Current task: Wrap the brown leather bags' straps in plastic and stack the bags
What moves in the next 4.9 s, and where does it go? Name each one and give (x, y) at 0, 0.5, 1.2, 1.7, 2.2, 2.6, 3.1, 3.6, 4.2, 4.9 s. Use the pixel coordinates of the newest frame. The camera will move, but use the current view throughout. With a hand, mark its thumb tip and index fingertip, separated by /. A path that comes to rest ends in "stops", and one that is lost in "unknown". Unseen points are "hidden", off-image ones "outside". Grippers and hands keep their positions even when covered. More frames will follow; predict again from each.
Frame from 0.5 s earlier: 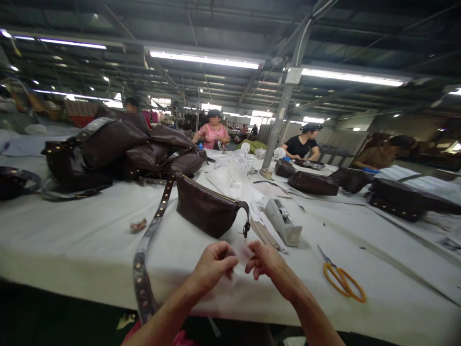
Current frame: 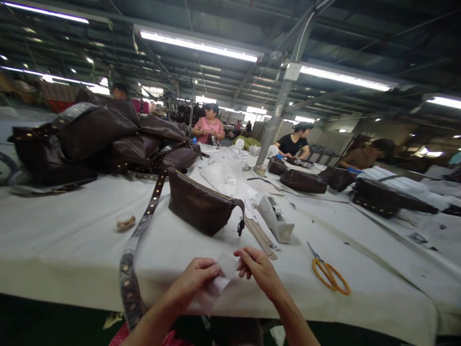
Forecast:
small clear plastic sleeve: (220, 277) (209, 270) (249, 298) outside outside outside outside outside outside outside
orange-handled scissors: (326, 270) (323, 266) outside outside outside outside outside outside outside outside
left hand: (224, 267)/(222, 279) (217, 257)/(216, 267) (259, 288)/(256, 297) (292, 338)/(290, 345) (304, 345)/outside outside outside outside outside outside
right hand: (239, 250)/(237, 260) (306, 258)/(302, 260) (328, 343)/(316, 322) outside outside outside outside outside outside outside

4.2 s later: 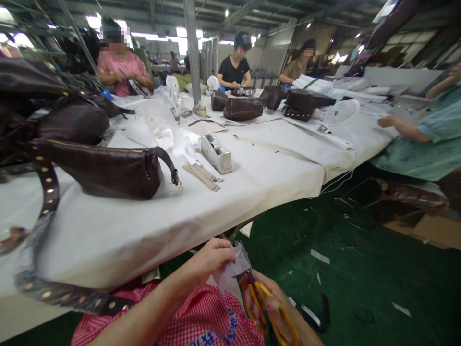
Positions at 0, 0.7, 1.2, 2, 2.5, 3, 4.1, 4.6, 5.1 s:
small clear plastic sleeve: (233, 266) (228, 265) (227, 270) (144, 239) (125, 236) (119, 220) (126, 209) (129, 205) (134, 201)
orange-handled scissors: (262, 298) (256, 297) (250, 294) (237, 171) (233, 173) stops
left hand: (234, 259)/(233, 262) (230, 258)/(231, 262) (230, 262)/(230, 266) (148, 224)/(150, 234) (125, 220)/(138, 225) (117, 209)/(133, 212) (136, 200)/(126, 206) (138, 200)/(126, 204) (140, 195)/(131, 200)
right hand: (269, 296)/(240, 285) (258, 286)/(240, 289) (263, 292)/(235, 289) (238, 175)/(238, 177) (140, 179)/(147, 185) (125, 177)/(139, 183) (126, 173)/(142, 179) stops

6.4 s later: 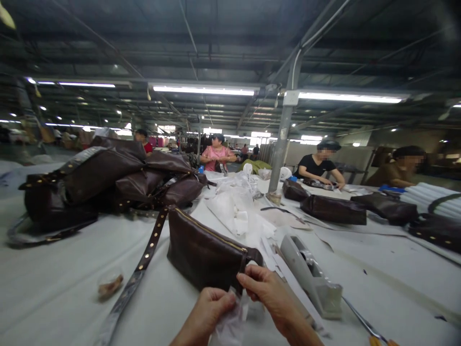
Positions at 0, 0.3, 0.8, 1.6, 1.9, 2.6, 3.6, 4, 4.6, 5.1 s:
brown leather bag with studded strap: (205, 252) (205, 255) (205, 254) (210, 251) (208, 249) (210, 249) (201, 250) (198, 254) (189, 257) (184, 261)
small clear plastic sleeve: (232, 319) (232, 317) (232, 326) (230, 318) (230, 319) (236, 317) (237, 284) (230, 294) (225, 293) (220, 297)
left hand: (235, 293)/(235, 315) (243, 305)/(238, 315) (244, 299)/(239, 306) (239, 300)/(236, 304) (239, 295)/(237, 300) (246, 286)/(242, 294) (244, 266)/(236, 274) (238, 265)/(231, 273) (227, 269)/(227, 277) (226, 273)/(220, 280)
right hand: (237, 276)/(248, 290) (237, 277)/(248, 289) (239, 278)/(249, 287) (242, 273)/(251, 283) (242, 274)/(251, 283) (243, 272)/(253, 281) (251, 264)/(242, 252) (245, 261)/(237, 255) (241, 292)/(232, 274) (230, 284)/(224, 277)

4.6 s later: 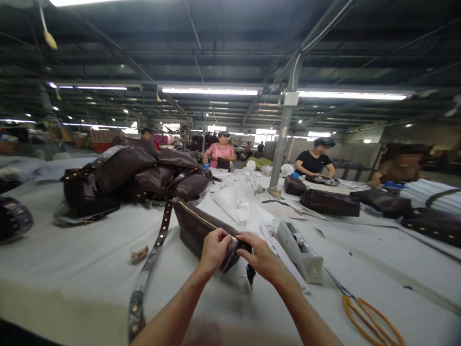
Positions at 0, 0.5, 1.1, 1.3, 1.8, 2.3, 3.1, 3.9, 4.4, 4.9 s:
brown leather bag with studded strap: (202, 231) (197, 234) (197, 235) (198, 234) (199, 234) (205, 238) (207, 236) (201, 238) stops
small clear plastic sleeve: (229, 255) (225, 256) (218, 261) (219, 256) (216, 258) (219, 261) (222, 255) (218, 263) (219, 267) (213, 268)
left hand: (230, 239)/(230, 244) (230, 240)/(225, 245) (224, 267)/(221, 270) (224, 266)/(220, 268) (212, 257)/(210, 265) (223, 271)/(217, 267) (230, 263)/(226, 265) (224, 273)/(220, 274) (231, 274)/(218, 281) (222, 263)/(222, 271)
right hand: (240, 253)/(234, 242) (233, 249)/(228, 244) (228, 253)/(224, 248) (226, 257)/(221, 254) (227, 252)/(229, 255) (227, 252)/(229, 254) (230, 254)/(224, 254) (221, 262)/(222, 265) (224, 266)/(223, 272) (225, 263)/(225, 271)

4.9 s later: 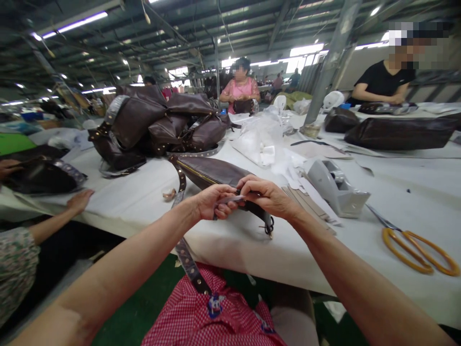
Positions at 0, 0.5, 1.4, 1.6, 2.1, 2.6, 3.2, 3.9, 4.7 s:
brown leather bag with studded strap: (216, 174) (220, 172) (218, 169) (217, 169) (219, 167) (216, 174) (214, 173) (210, 178) (203, 189)
small clear plastic sleeve: (230, 200) (242, 194) hidden hidden hidden (222, 207) (238, 200) (221, 206) (219, 238)
left hand: (240, 195)/(241, 202) (244, 200)/(237, 198) (237, 196)/(236, 198) (236, 192)/(236, 194) (237, 190)/(236, 193) (235, 196)/(235, 210) (240, 203)/(238, 204) (201, 211)/(211, 211) (233, 230)/(233, 238)
right hand: (244, 196)/(244, 202) (245, 198)/(245, 196) (248, 197)/(247, 196) (251, 194)/(248, 191) (244, 190)/(239, 191) (240, 199)/(236, 202) (240, 198)/(238, 199) (231, 203)/(230, 210) (235, 229)/(229, 228)

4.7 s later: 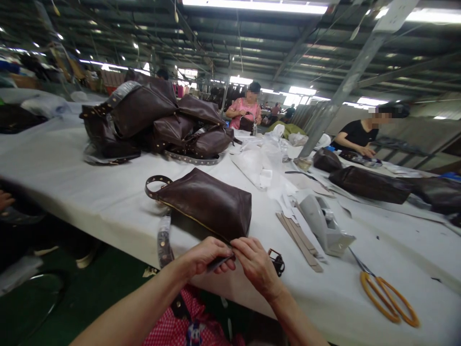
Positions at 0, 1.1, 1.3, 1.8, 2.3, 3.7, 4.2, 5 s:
small clear plastic sleeve: (219, 262) (234, 252) (234, 252) (235, 251) (237, 245) (233, 259) (232, 259) (235, 266)
left hand: (235, 255)/(233, 264) (244, 245)/(241, 251) (244, 245)/(240, 252) (244, 245)/(241, 252) (246, 244)/(242, 252) (237, 257)/(238, 265) (235, 258)/(238, 259) (239, 261)/(239, 261)
right hand: (237, 255)/(230, 251) (372, 245)/(363, 246) (362, 233)/(360, 237) (349, 218)/(353, 218) unknown

